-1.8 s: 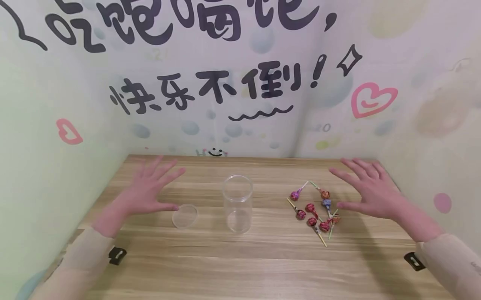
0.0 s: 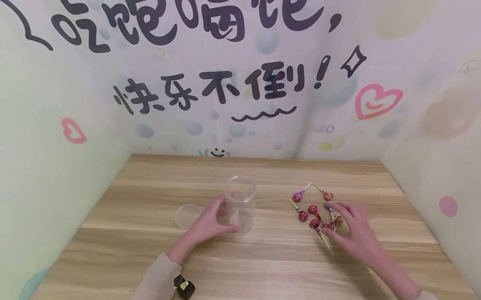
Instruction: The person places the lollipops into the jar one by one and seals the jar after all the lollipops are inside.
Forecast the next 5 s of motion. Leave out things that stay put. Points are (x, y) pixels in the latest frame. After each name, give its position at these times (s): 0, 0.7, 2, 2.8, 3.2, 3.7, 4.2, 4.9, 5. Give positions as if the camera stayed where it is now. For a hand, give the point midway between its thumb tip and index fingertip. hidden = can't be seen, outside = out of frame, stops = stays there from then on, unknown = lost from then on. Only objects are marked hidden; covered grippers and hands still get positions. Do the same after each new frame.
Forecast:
dark red lollipop: (317, 227) (317, 227) (315, 228) (314, 227) (309, 216) (301, 199) (284, 178) (248, 179) (247, 180)
right hand: (324, 217) (318, 233) (318, 235) (319, 232) (314, 220) (307, 202) (291, 180) (256, 178) (254, 179)

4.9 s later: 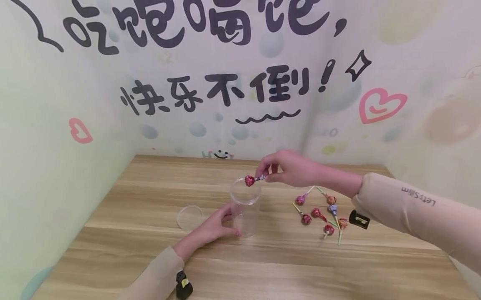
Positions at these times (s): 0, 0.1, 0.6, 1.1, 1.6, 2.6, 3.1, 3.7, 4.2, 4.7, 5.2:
dark red lollipop: (253, 180) (252, 181) (248, 186) (248, 186) (243, 220) stops
right hand: (260, 180) (258, 181) (255, 186) (255, 186) (256, 185) (273, 181) (298, 183) (323, 198) (338, 217) (341, 230) (343, 233)

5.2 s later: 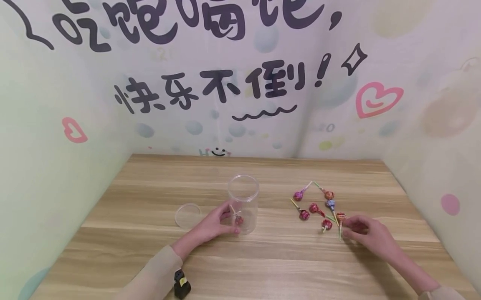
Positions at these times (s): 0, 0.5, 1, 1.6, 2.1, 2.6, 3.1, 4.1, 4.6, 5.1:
orange and red lollipop: (340, 220) (340, 216) (340, 214) (337, 217) (335, 211) (329, 197) (317, 184) (281, 168) (268, 167) (256, 173)
right hand: (341, 228) (340, 226) (344, 226) (343, 224) (342, 217) (337, 203) (326, 188) (290, 170) (278, 167) (266, 173)

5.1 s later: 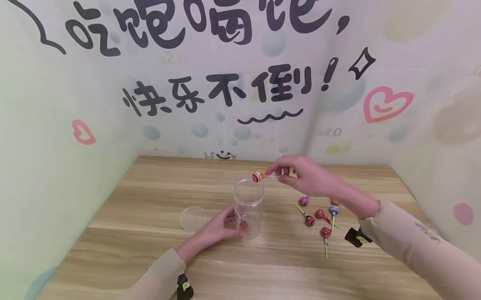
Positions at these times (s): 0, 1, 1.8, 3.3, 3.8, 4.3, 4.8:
orange and red lollipop: (261, 177) (250, 188) (254, 229) stops
right hand: (271, 177) (260, 188) (260, 187) (311, 212) (321, 229) (326, 237) (325, 240)

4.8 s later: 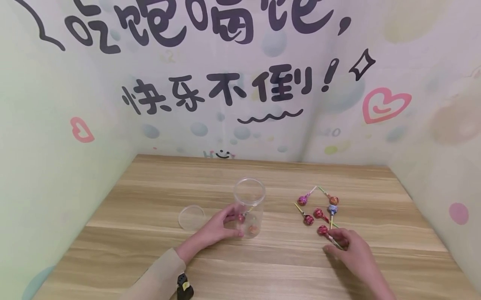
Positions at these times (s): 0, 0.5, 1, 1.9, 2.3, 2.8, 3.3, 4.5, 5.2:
pinkish red lollipop: (324, 232) (323, 231) (323, 230) (318, 194) (304, 180) (275, 175) (255, 180) (247, 187) (250, 221)
right hand: (324, 240) (328, 239) (329, 236) (325, 198) (311, 184) (283, 176) (264, 181) (256, 187) (255, 186)

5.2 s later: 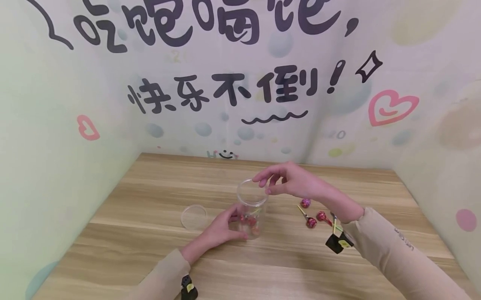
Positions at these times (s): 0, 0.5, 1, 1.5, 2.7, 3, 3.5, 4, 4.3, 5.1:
purple lollipop: (306, 203) (306, 203) (306, 203) (306, 203) (306, 203) (306, 203) (308, 201) (308, 198) (308, 192) (304, 178)
right hand: (259, 187) (259, 186) (267, 177) (288, 171) (307, 195) (309, 198) (310, 201) (310, 199) (310, 194) (307, 179)

